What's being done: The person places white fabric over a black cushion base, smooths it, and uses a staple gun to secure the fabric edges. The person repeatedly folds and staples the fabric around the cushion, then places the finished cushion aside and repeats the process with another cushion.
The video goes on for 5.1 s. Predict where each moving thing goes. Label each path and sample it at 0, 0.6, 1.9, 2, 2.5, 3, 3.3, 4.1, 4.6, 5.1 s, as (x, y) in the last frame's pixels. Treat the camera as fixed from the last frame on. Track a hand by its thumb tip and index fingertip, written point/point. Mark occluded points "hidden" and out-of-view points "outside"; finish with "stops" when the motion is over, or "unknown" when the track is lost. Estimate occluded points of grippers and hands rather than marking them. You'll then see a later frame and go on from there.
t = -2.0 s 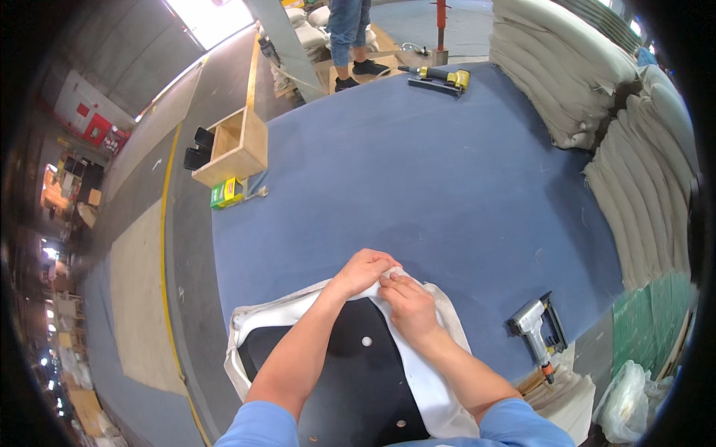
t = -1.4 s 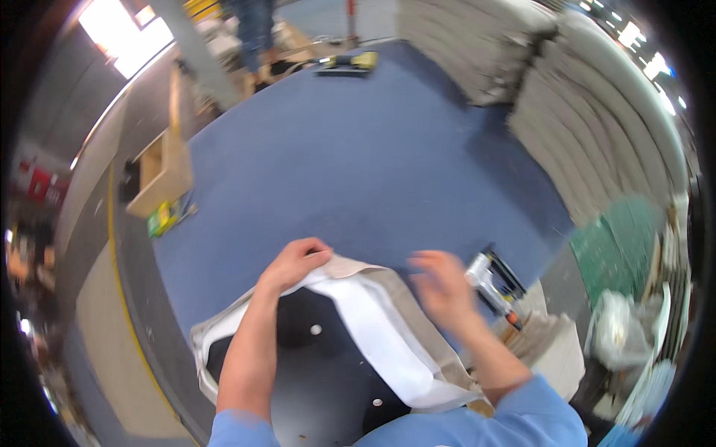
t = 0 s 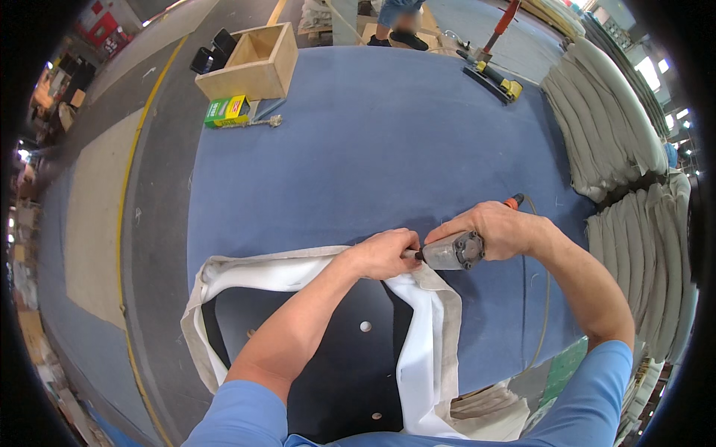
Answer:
black cushion base with white fabric cover: (327, 352) (326, 350) (318, 341) (315, 344) (339, 358) (337, 354) (325, 369) (331, 333) stops
silver pneumatic staple gun: (461, 246) (454, 246) (521, 319) stops
left hand: (421, 264)/(414, 253) (420, 265)/(415, 251) (243, 400)/(247, 390) (244, 404)/(251, 395) (231, 420)/(241, 410) (252, 419)/(260, 416) (201, 387)/(199, 377) (233, 248)/(243, 234) (237, 246)/(235, 244) (229, 252)/(231, 249)
right hand: (472, 257)/(434, 242) (464, 254)/(429, 242) (450, 383)/(459, 379) (446, 383)/(450, 378) (511, 347)/(498, 334) (496, 368)/(493, 365) (486, 327)/(486, 318) (355, 215)/(350, 210) (352, 207)/(351, 204) (357, 210)/(354, 206)

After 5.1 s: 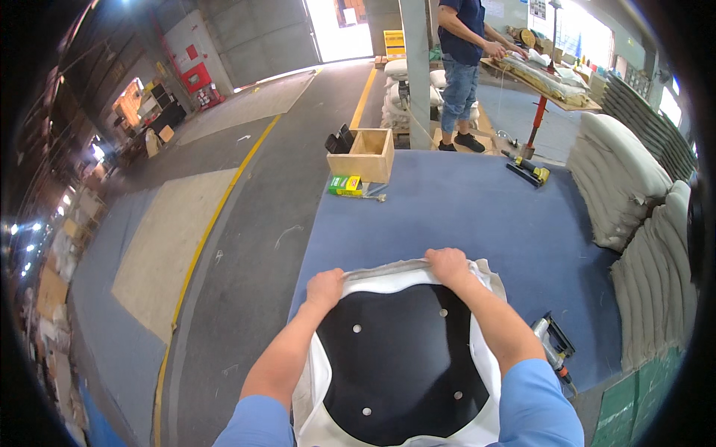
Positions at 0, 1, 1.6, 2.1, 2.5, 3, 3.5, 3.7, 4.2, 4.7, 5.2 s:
black cushion base with white fabric cover: (399, 355) (400, 362) (404, 357) (406, 358) (416, 359) (412, 357) (412, 358) (413, 360) (404, 356) (406, 357) (400, 350)
silver pneumatic staple gun: (553, 342) (553, 342) (553, 342) (543, 333) (556, 334) (412, 303) (386, 307) (388, 307) (447, 308) (548, 360) (548, 373)
left hand: (338, 278)/(338, 277) (373, 290)/(379, 274) (388, 277)/(390, 271) (396, 281)/(395, 267) (405, 286)/(404, 270) (403, 287)/(402, 268) (403, 289)/(404, 272) (405, 292)/(406, 272) (387, 288)/(385, 265) (313, 326)/(302, 314) (341, 326)/(322, 322)
right hand: (434, 260)/(431, 259) (395, 284)/(394, 284) (395, 305)/(392, 298) (542, 347)/(547, 339) (549, 333)/(555, 324) (413, 278)/(419, 277) (394, 285)/(403, 278) (390, 291)/(403, 279) (441, 308)/(460, 273) (547, 355)/(559, 326) (486, 293)/(491, 298)

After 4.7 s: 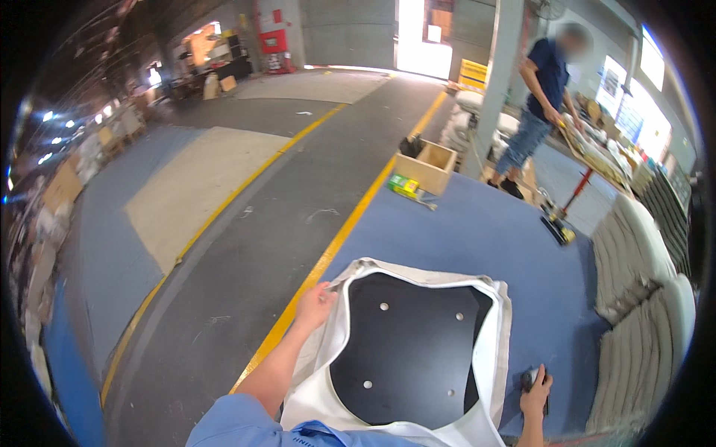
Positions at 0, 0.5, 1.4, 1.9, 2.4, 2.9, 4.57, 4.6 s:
black cushion base with white fabric cover: (409, 350) (406, 343) (364, 288) (434, 387) (435, 368) (380, 325) (365, 329) (362, 331)
left hand: (338, 296)/(329, 283) (363, 304)/(342, 297) (321, 360)/(304, 343) (337, 360)/(341, 336) (377, 332)/(372, 328) (328, 334)/(315, 322) (295, 326)/(303, 325) (292, 328)/(301, 327)
right hand: (525, 390)/(543, 366) (492, 316)/(493, 323) (495, 248)/(470, 232) (578, 323)/(536, 330) (529, 365)/(532, 350) (450, 288)/(467, 269) (451, 286)/(469, 279) (450, 288)/(470, 279)

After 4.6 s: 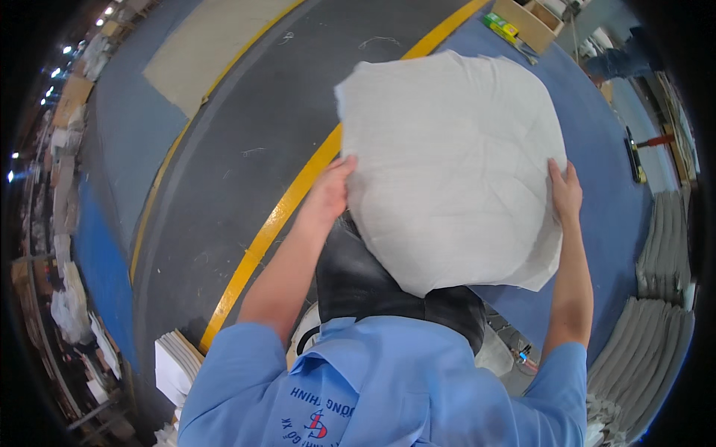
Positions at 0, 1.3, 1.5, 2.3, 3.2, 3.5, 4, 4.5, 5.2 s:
black cushion base with white fabric cover: (450, 173) (453, 159) (450, 159) (422, 144) (455, 166) (460, 167) (453, 163) (434, 159) (427, 167)
left hand: (361, 153)/(370, 153) (342, 150)/(340, 150) (340, 153)/(339, 160) (341, 167)/(347, 182) (346, 157)/(345, 156) (350, 154)/(349, 159) (339, 154)/(332, 168) (341, 164)/(345, 175) (345, 160)/(347, 175)
right hand: (553, 161)/(568, 162) (387, 264)/(365, 239) (438, 227)/(428, 187) (401, 195)/(404, 136) (352, 179)/(350, 138) (355, 182)/(354, 141) (357, 180)/(348, 135) (475, 128)/(488, 88) (356, 139)/(358, 115)

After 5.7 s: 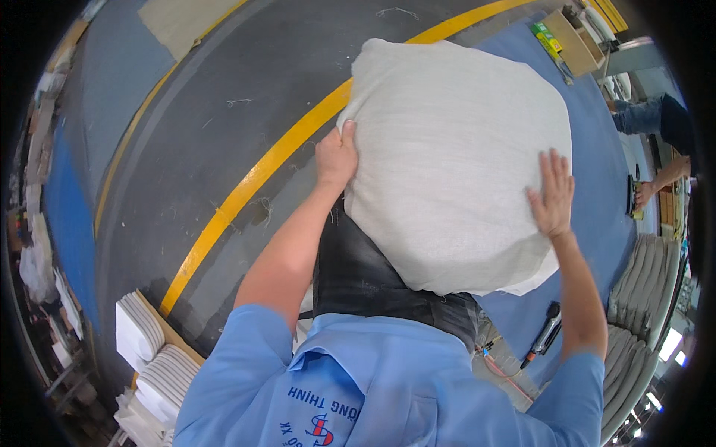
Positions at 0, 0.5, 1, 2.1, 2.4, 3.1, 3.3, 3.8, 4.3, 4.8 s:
black cushion base with white fabric cover: (456, 165) (459, 168) (459, 164) (465, 159) (477, 164) (475, 155) (448, 146) (443, 149) (578, 90) (554, 213)
left hand: (352, 117)/(347, 134) (351, 122)/(349, 129) (339, 118)/(335, 124) (349, 131)/(353, 136) (368, 153)/(365, 150) (354, 147)/(358, 160) (319, 149)/(313, 147) (335, 149)/(350, 152) unknown
right hand: (524, 185)/(542, 150) (396, 244)/(393, 187) (407, 214)/(399, 170) (372, 180)/(373, 130) (371, 179)/(374, 129) (558, 153)/(559, 168) (534, 139)/(538, 154) (540, 129)/(539, 144) (615, 176)/(589, 161) (544, 283)/(540, 260)

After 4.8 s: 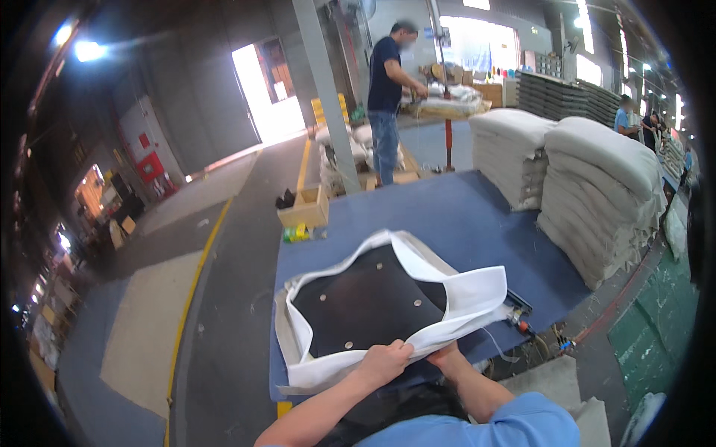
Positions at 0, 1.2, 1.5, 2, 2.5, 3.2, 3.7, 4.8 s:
black cushion base with white fabric cover: (369, 307) (375, 320) (372, 318) (379, 315) (369, 317) (368, 324) (370, 326) (365, 321)
silver pneumatic staple gun: (516, 308) (516, 308) (516, 308) (516, 308) (507, 297) (503, 342) (432, 374) (531, 280)
left hand: (406, 356)/(405, 353) (417, 379)/(406, 375) (407, 375)/(397, 375) (405, 369)/(396, 373) (407, 366)/(401, 368) (405, 366)/(400, 368) (408, 364)/(403, 368) (305, 352)/(306, 353)
right hand: (443, 317)/(421, 318) (420, 375)/(425, 368) (415, 373)/(421, 366) (411, 365)/(418, 361) (499, 304)/(504, 301) (497, 345)/(499, 328) (419, 385)/(421, 359) (532, 292)/(531, 261)

